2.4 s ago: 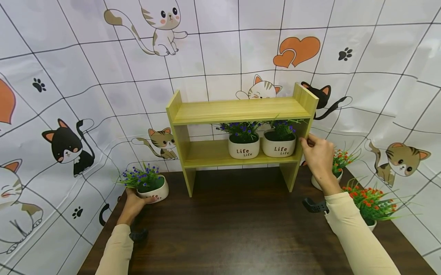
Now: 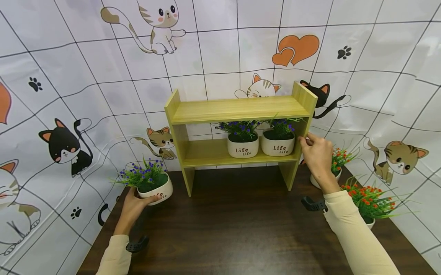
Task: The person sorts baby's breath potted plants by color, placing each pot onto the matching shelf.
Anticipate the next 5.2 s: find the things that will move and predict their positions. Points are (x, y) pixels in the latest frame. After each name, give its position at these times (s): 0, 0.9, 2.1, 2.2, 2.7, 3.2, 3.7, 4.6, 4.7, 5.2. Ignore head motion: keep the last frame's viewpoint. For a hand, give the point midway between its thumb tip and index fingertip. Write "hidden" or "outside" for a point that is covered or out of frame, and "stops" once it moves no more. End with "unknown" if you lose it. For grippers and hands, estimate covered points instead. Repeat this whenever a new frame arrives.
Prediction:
white pot with purple flowers: (153, 184) (178, 180) (204, 157) (204, 156) (204, 151) (205, 147) (205, 146) (205, 143) stops
left hand: (150, 186) (176, 181) (200, 162) (201, 160) (198, 152) (199, 149) (198, 147) (195, 143) stops

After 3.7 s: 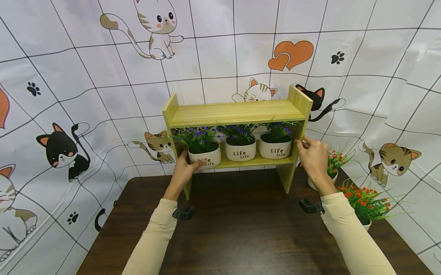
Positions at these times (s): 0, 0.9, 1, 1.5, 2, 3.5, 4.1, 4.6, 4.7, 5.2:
left hand: (196, 150) (193, 147) (192, 147) (191, 146) (188, 149) (177, 146) stops
right hand: (294, 137) (294, 137) (294, 137) (295, 137) (294, 137) (296, 140) (336, 151) (385, 167) (396, 172) (404, 191)

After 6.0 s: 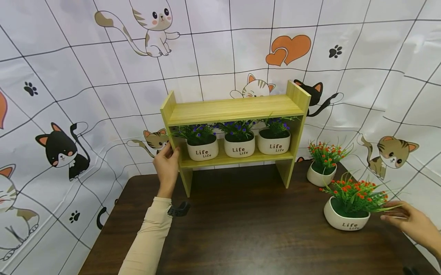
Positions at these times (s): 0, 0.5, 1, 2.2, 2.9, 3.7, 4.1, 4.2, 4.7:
white pot with orange flowers: (349, 207) (349, 207) (349, 206) (346, 206) (340, 200) (323, 184) (309, 174) (305, 171) (286, 161)
right hand: (377, 208) (358, 206) (349, 207) (340, 208) (338, 203) (325, 190) (314, 180) (310, 178) (293, 174)

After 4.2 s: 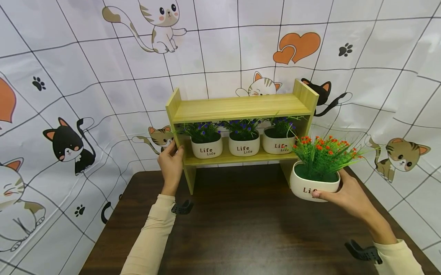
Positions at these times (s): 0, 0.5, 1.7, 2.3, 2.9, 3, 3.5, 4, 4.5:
white pot with orange flowers: (317, 173) (298, 163) (266, 143) (255, 130) (244, 112) (242, 108) (232, 93) (225, 86) (223, 85)
right hand: (316, 179) (299, 174) (266, 151) (256, 139) (244, 120) (242, 117) (236, 96) (229, 90) (226, 91)

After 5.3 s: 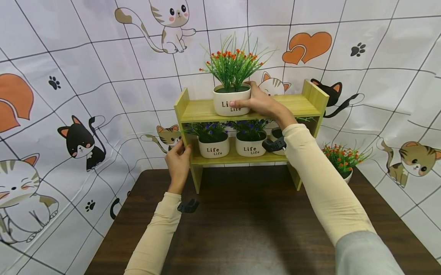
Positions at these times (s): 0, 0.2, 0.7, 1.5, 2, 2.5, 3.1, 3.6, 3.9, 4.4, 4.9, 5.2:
right hand: (236, 92) (236, 92) (241, 87) (275, 83) (298, 92) (326, 108) (355, 132) (362, 156) (359, 165) (351, 170) (345, 172) (342, 174)

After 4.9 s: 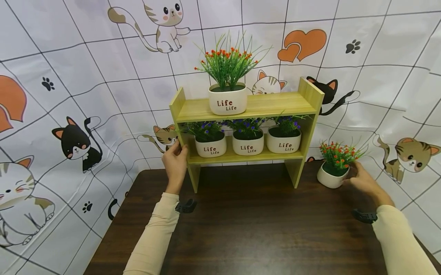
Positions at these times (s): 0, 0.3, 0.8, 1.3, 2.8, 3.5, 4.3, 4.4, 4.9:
white pot with orange flowers: (334, 169) (334, 169) (335, 171) (336, 175) (336, 178) (341, 177) (340, 171) (340, 169) (335, 165)
right hand: (342, 170) (339, 171) (334, 175) (338, 172) (335, 176) (342, 177) (334, 169) (334, 169) (328, 166)

